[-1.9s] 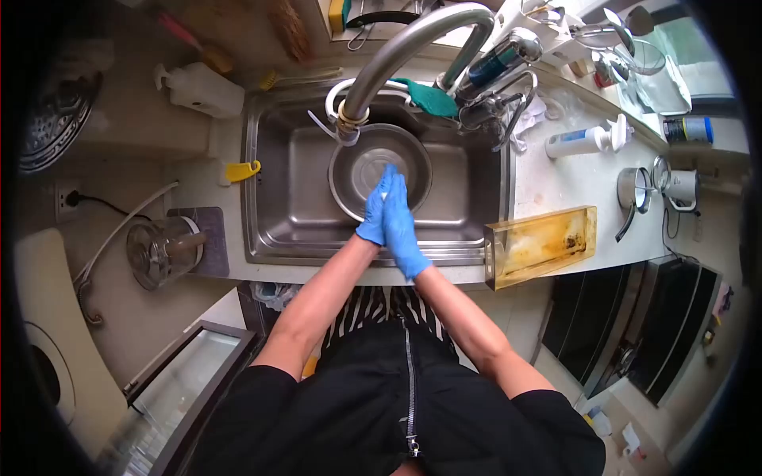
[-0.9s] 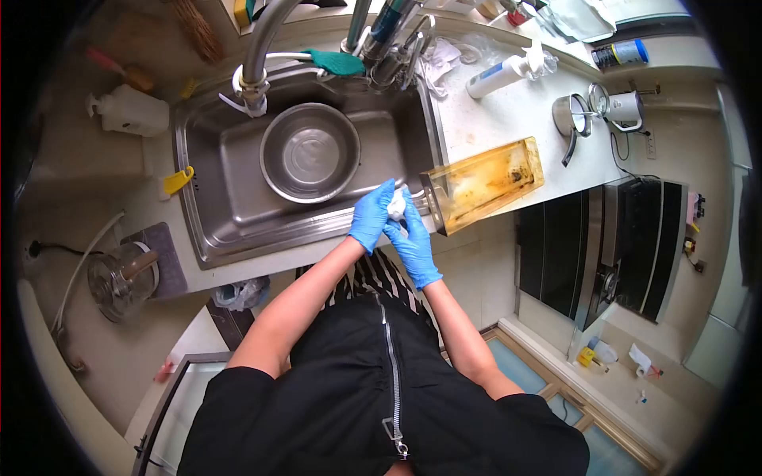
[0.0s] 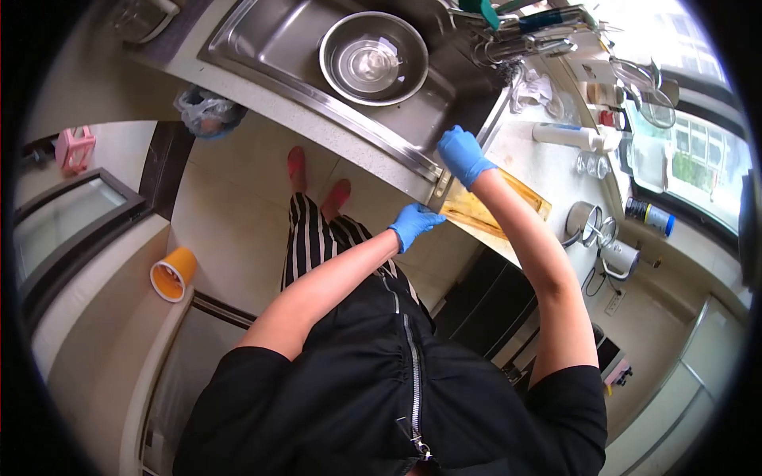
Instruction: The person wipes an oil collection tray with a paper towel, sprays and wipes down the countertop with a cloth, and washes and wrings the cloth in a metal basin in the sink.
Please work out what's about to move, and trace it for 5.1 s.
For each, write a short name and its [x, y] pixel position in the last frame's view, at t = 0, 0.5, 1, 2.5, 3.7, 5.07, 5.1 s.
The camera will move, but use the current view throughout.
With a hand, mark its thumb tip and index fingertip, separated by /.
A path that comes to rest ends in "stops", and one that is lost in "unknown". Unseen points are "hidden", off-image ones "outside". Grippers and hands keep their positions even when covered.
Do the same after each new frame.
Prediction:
greasy clear plastic oil tray: [488, 207] [492, 200] [498, 198] [537, 219] [534, 207] [593, 163] [595, 160]
crumpled white paper towel: [442, 154] [436, 178] [417, 190] [569, 198] [592, 222] [576, 233] [563, 231]
left hand: [445, 216]/[435, 216] [445, 212]/[436, 216] [442, 222]/[432, 219] [492, 214]/[492, 206] [429, 135]/[427, 142] [498, 156]/[497, 139] [500, 156]/[499, 138]
right hand: [449, 150]/[450, 149] [446, 174]/[448, 172] [436, 197]/[432, 187] [571, 203]/[573, 191] [594, 228]/[597, 214] [574, 241]/[596, 232] [552, 245]/[576, 234]

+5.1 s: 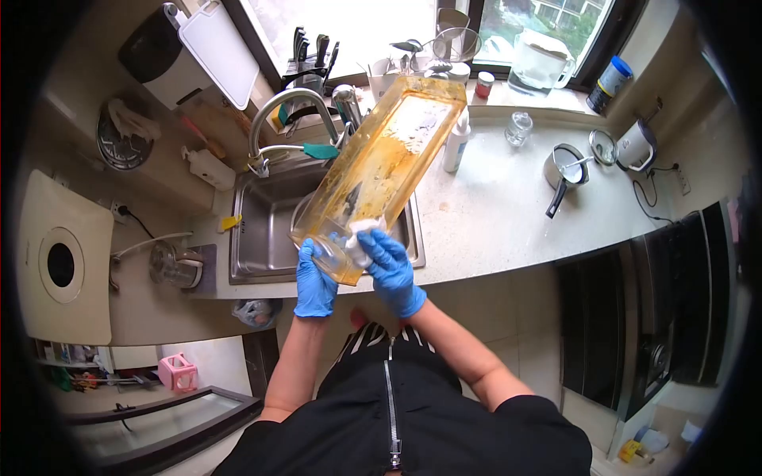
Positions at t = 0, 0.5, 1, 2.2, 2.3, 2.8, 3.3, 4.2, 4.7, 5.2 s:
greasy clear plastic oil tray: [381, 173] [424, 196] [447, 249] [418, 244] [422, 244] [426, 243] [342, 258] [268, 257] [317, 248] [409, 241]
crumpled white paper towel: [362, 238] hidden hidden [486, 279] [476, 276] [368, 266] [450, 267] [400, 271] [418, 249] [473, 245]
left hand: [309, 242]/[321, 231] [333, 260]/[348, 253] [356, 277]/[375, 272] [358, 268]/[369, 266] [361, 267]/[372, 266] [365, 265]/[374, 261] [279, 286]/[289, 282] [228, 277]/[233, 276] [261, 267]/[267, 267] [353, 246]/[358, 248]
right hand: [375, 249]/[375, 229] [424, 222]/[429, 202] [519, 232]/[513, 215] [491, 290]/[492, 268] [481, 291]/[480, 268] [382, 274]/[372, 263] [458, 276]/[450, 256] [403, 279]/[402, 257] [423, 245]/[421, 236] [480, 244]/[478, 238]

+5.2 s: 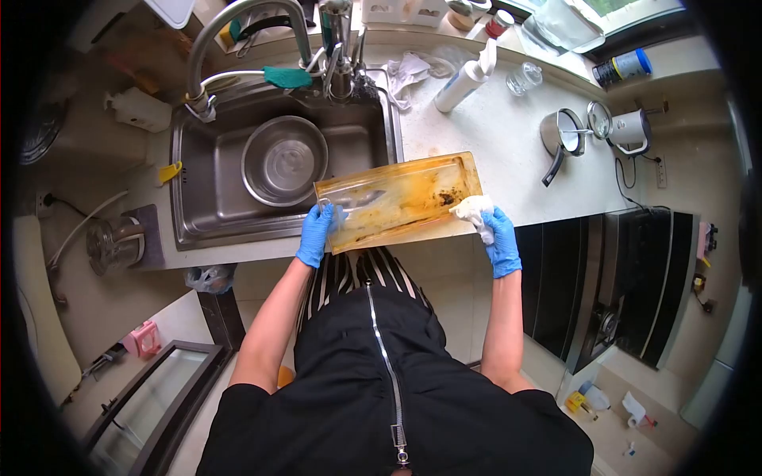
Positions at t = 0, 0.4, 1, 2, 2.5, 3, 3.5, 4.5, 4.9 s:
crumpled white paper towel: [474, 213] [474, 172] [444, 170] [417, 189] [422, 185] [440, 180] [454, 175] [473, 201] [468, 207]
left hand: [330, 204]/[335, 204] [332, 189]/[326, 186] [336, 190]/[336, 188] [337, 190]/[336, 187] stops
right hand: [483, 215]/[480, 206] [478, 174]/[478, 169] [447, 170]/[445, 165] [430, 196]/[431, 182] [425, 187]/[432, 184] [446, 180]/[447, 173] [458, 178]/[459, 173] [475, 202]/[477, 203] [469, 203]/[469, 207]

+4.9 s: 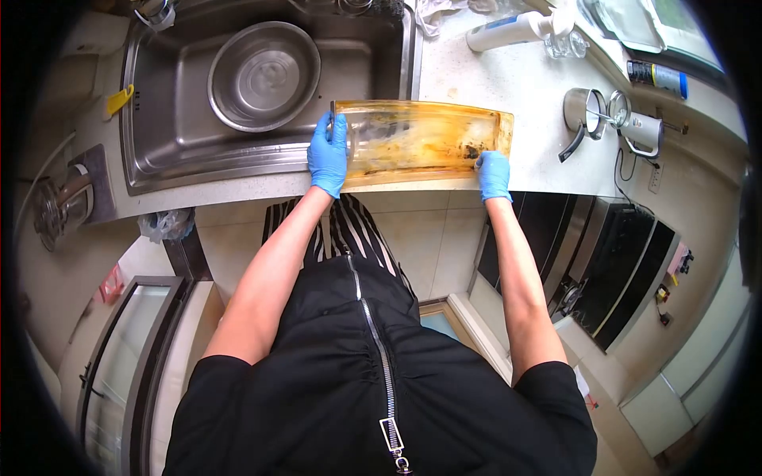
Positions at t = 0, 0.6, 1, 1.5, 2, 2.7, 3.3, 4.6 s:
crumpled white paper towel: [479, 162] [380, 169] [393, 165] [413, 142] [354, 166] [391, 170] [483, 152] [503, 133]
left hand: [341, 120]/[335, 117] [343, 121]/[336, 117] [344, 120]/[342, 125] [349, 121]/[348, 130] [343, 119]/[344, 129] [350, 118]/[349, 125] [350, 118]/[349, 128] [354, 120]/[353, 131]
right hand: [481, 159]/[480, 162] [385, 169]/[385, 170] [404, 167]/[404, 161] [431, 150]/[429, 140] [361, 174]/[354, 173] [396, 173]/[403, 166] [497, 162]/[484, 140] [500, 137]/[500, 129]

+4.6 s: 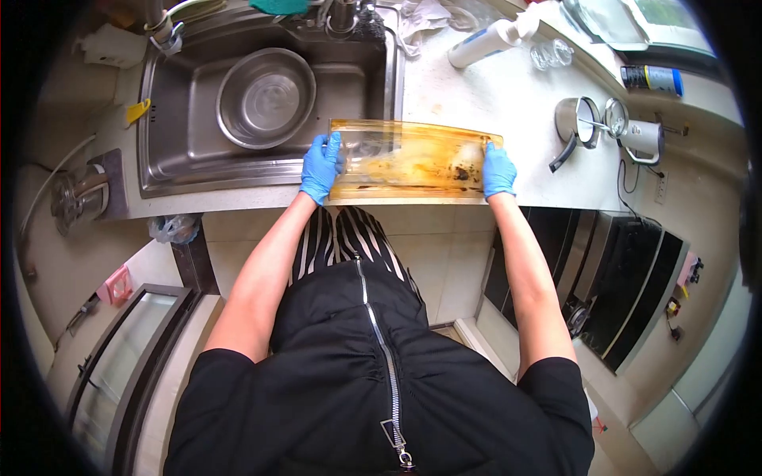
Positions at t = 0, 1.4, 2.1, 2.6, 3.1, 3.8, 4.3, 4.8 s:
crumpled white paper towel: [488, 145] [431, 145] [431, 152] [434, 151] [430, 144] [467, 145] [441, 143] [483, 155]
right hand: [486, 150]/[485, 142] [449, 148]/[443, 142] [439, 161]/[439, 157] [438, 165]/[434, 154] [434, 148]/[437, 143] [475, 152]/[477, 149] [445, 140]/[446, 140] [494, 152]/[495, 156]

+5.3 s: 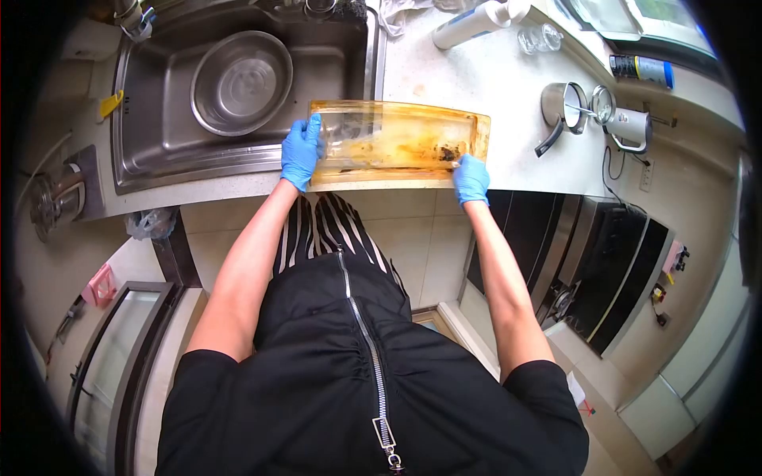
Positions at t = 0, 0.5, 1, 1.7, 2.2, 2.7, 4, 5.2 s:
greasy clear plastic oil tray: [399, 143] [398, 143] [399, 142] [398, 140] [400, 137] [404, 136] [288, 380] [180, 294]
crumpled white paper towel: [457, 163] [452, 133] [353, 135] [324, 158] [346, 151] [490, 156] [211, 382] hidden
left hand: [319, 117]/[317, 132] [319, 117]/[317, 132] [320, 119]/[316, 134] [320, 118]/[312, 132] [323, 117]/[319, 132] [318, 115]/[317, 129] [327, 399]/[327, 394] [181, 372]/[183, 354]
right hand: [456, 162]/[460, 165] [463, 143]/[468, 139] [351, 150]/[355, 147] [319, 170]/[316, 163] [356, 165]/[357, 166] [506, 163]/[502, 151] [207, 383]/[204, 381] [284, 127]/[291, 122]

